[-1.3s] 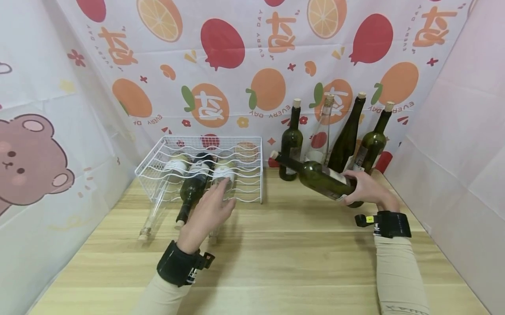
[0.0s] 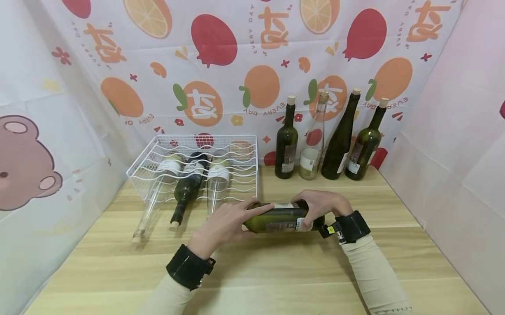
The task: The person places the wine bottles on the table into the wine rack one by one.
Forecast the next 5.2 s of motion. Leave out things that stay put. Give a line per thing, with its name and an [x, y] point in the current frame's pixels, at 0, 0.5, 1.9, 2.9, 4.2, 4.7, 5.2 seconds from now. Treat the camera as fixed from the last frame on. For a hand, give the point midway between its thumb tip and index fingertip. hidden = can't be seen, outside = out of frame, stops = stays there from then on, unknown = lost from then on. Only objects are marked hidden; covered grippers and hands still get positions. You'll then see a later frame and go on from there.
dark green wine bottle with label: [275, 219] [274, 220] [222, 212] [223, 205] [236, 187] [241, 180] [244, 179]
left hand: [252, 223] [250, 222] [197, 218] [195, 214] [218, 198] [222, 194] [226, 193]
right hand: [282, 223] [280, 215] [291, 202] stops

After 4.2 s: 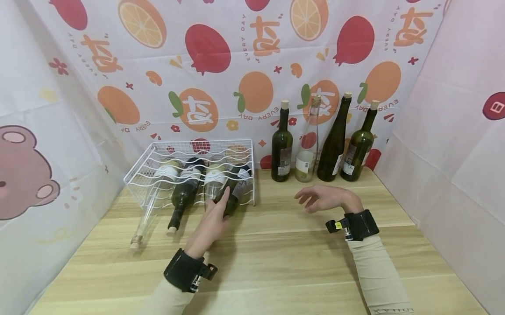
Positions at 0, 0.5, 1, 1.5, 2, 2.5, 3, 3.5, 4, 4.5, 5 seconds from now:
dark green wine bottle with label: [232, 190] [237, 183] stops
left hand: [214, 202] [218, 198] [223, 197] [226, 195] [225, 193] [219, 196] [221, 201] [225, 200] stops

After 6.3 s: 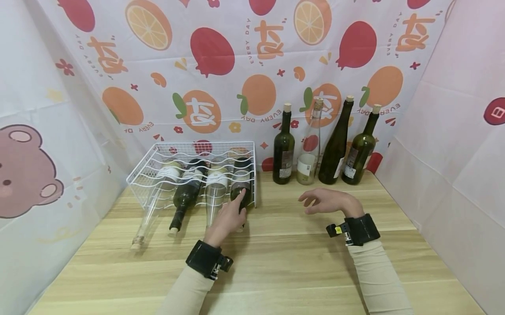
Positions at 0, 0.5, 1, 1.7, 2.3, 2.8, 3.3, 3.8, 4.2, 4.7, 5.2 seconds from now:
right hand: [289, 208] [290, 208] [289, 208] [290, 208] [290, 208] [290, 207] [289, 209] [288, 209] [286, 210] [285, 212] [280, 195]

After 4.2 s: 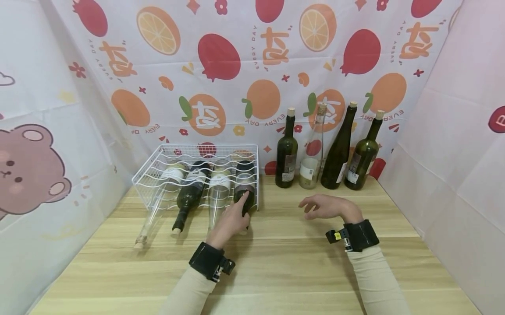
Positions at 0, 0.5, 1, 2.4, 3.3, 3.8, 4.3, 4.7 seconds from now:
dark green wine bottle with label: [286, 157] [286, 157] [286, 157] [285, 158] [276, 181] [269, 195] [260, 205] [258, 210]
left hand: [234, 203] [233, 202] [231, 200] [241, 216] [243, 213] [241, 202] [239, 202] [238, 210]
right hand: [289, 213] [287, 215] [283, 198] [271, 167] [276, 191] [275, 201] [269, 209] [267, 212]

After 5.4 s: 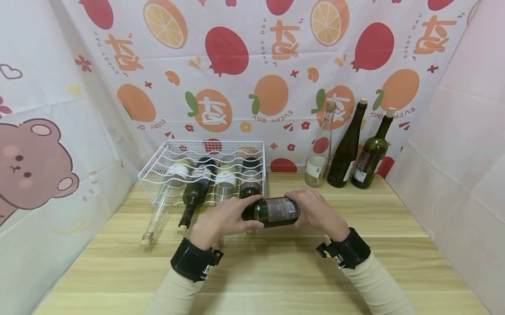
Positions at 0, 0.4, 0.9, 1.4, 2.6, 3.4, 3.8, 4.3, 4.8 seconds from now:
dark green wine bottle with label: [267, 212] [271, 208] [267, 204] [259, 193] [229, 174] [205, 165] [188, 160] [176, 157] [167, 152]
left hand: [250, 211] [250, 208] [245, 204] [233, 195] [198, 180] [177, 172] [159, 168] [146, 165] [139, 161]
right hand: [276, 213] [275, 210] [278, 203] [295, 206] [291, 215] stops

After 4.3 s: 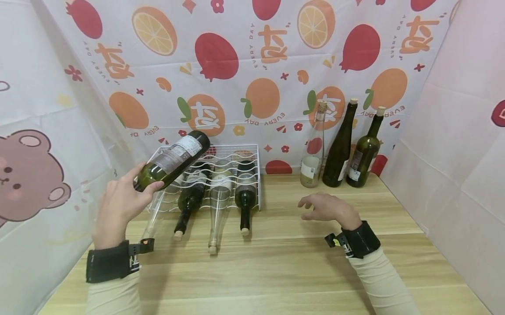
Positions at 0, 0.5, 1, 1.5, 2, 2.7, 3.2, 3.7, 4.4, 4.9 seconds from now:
dark green wine bottle with label: [169, 163] [160, 158] [156, 160] [155, 160] [156, 163] [158, 165] stops
left hand: [138, 171] [132, 168] [129, 168] [129, 170] [132, 174] [134, 179] [132, 179] [122, 202] [124, 196] [125, 195]

